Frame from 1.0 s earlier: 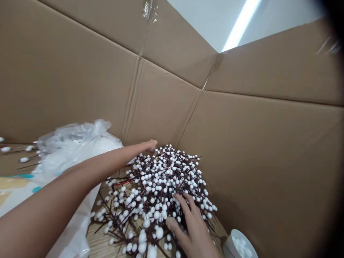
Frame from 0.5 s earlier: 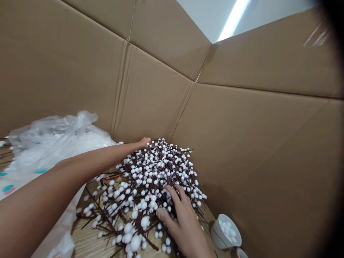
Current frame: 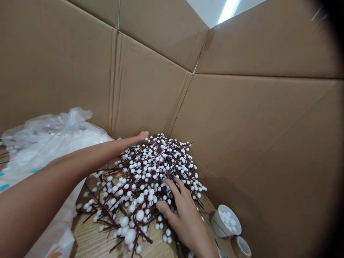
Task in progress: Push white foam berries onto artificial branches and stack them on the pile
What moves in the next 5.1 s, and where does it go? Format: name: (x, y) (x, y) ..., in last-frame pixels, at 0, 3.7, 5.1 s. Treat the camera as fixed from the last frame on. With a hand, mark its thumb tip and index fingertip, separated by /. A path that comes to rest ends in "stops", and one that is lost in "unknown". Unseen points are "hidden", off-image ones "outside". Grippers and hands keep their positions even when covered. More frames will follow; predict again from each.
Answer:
right hand: (163, 202)/(165, 180) outside unknown

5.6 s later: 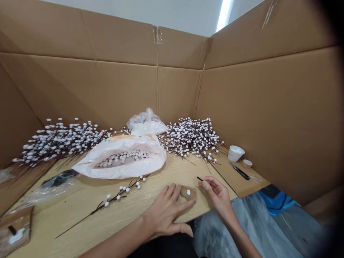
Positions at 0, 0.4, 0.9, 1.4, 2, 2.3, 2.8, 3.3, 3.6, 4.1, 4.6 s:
short black applicator stick: (200, 179) (209, 177) (216, 177) (204, 177) (200, 179) (200, 179) (200, 181) (200, 181) (200, 182) (204, 178) (201, 170)
left hand: (193, 239)/(197, 200) (194, 244)/(202, 204) (195, 226)/(201, 193) (157, 223)/(165, 202) (200, 217)/(202, 188) (203, 217)/(203, 188) (203, 218)/(204, 188) (203, 218)/(204, 189) (203, 218)/(204, 188) (201, 217)/(203, 189) (131, 209)/(139, 192)
right hand: (203, 182)/(203, 181) (211, 182)/(212, 179) (217, 184)/(219, 181) (208, 179)/(206, 177) (206, 180)/(202, 180) (206, 181)/(201, 180) (206, 182)/(202, 181) (206, 182)/(202, 182) (205, 182)/(203, 184) (209, 178)/(206, 183) (205, 170)/(202, 172)

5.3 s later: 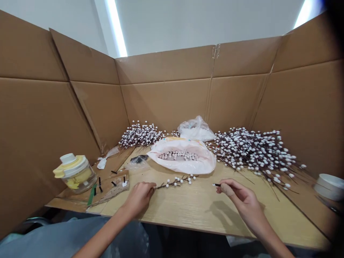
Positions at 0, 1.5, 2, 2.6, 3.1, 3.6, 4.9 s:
brown artificial branch with white berries: (163, 186) (187, 170) (192, 150) (194, 159) (194, 158) (194, 158) (199, 157)
short black applicator stick: (217, 185) (233, 141) (233, 144) (232, 148) (229, 148) (227, 151) (203, 137)
left hand: (152, 189)/(156, 190) (179, 195)/(178, 191) (199, 163)/(196, 165) (197, 171)/(196, 173) (197, 172)/(197, 173) (197, 173)/(197, 174) (200, 175)/(200, 179)
right hand: (222, 185)/(219, 187) (235, 141)/(232, 141) (236, 143)/(232, 144) (233, 147)/(231, 148) (230, 148)/(229, 150) (229, 149)/(226, 151) (210, 141)/(205, 138)

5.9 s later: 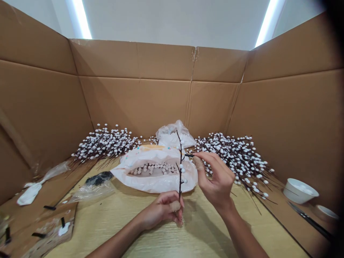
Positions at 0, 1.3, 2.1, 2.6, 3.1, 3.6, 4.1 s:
brown artificial branch with white berries: (181, 175) (177, 174) (176, 166) (176, 169) (176, 170) (174, 174) (170, 171)
short black applicator stick: (189, 155) (222, 158) (258, 214) (254, 216) (254, 219) (257, 233) hidden
left hand: (182, 203)/(182, 207) (180, 201)/(180, 202) (180, 198)/(182, 193) (179, 198)/(182, 194) (180, 197)/(181, 196) (180, 201)/(178, 202) (176, 197)/(176, 199)
right hand: (198, 160)/(193, 158) (225, 160)/(222, 156) (263, 215)/(257, 216) (257, 214)/(251, 216) (259, 214)/(250, 211) (209, 177)/(202, 168) (171, 145)/(164, 151)

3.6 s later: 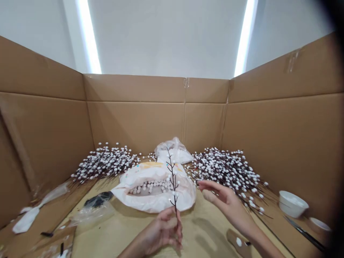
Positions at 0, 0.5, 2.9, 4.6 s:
brown artificial branch with white berries: (174, 191) (170, 188) (150, 164) (212, 131)
right hand: (204, 191)/(198, 184) (170, 163)/(164, 169) (146, 148)/(146, 156) (214, 125)/(211, 127)

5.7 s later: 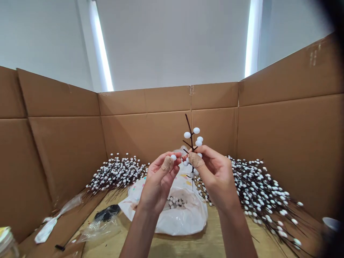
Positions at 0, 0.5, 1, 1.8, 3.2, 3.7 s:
brown artificial branch with white berries: (192, 153) (187, 159) (186, 160) (187, 160) (188, 158) (191, 163)
white foam berry: (174, 158) (173, 156) (175, 156) (176, 158) (180, 160) (187, 157)
left hand: (174, 159)/(176, 156) (173, 156)/(174, 153) (174, 156)/(176, 154) (176, 158)/(178, 157) (182, 161)/(181, 158) (177, 171)/(174, 158)
right hand: (189, 155)/(188, 158) (182, 161)/(188, 170) (182, 163)/(186, 169) (183, 163)/(181, 168) (184, 160)/(183, 164) (189, 148)/(187, 151)

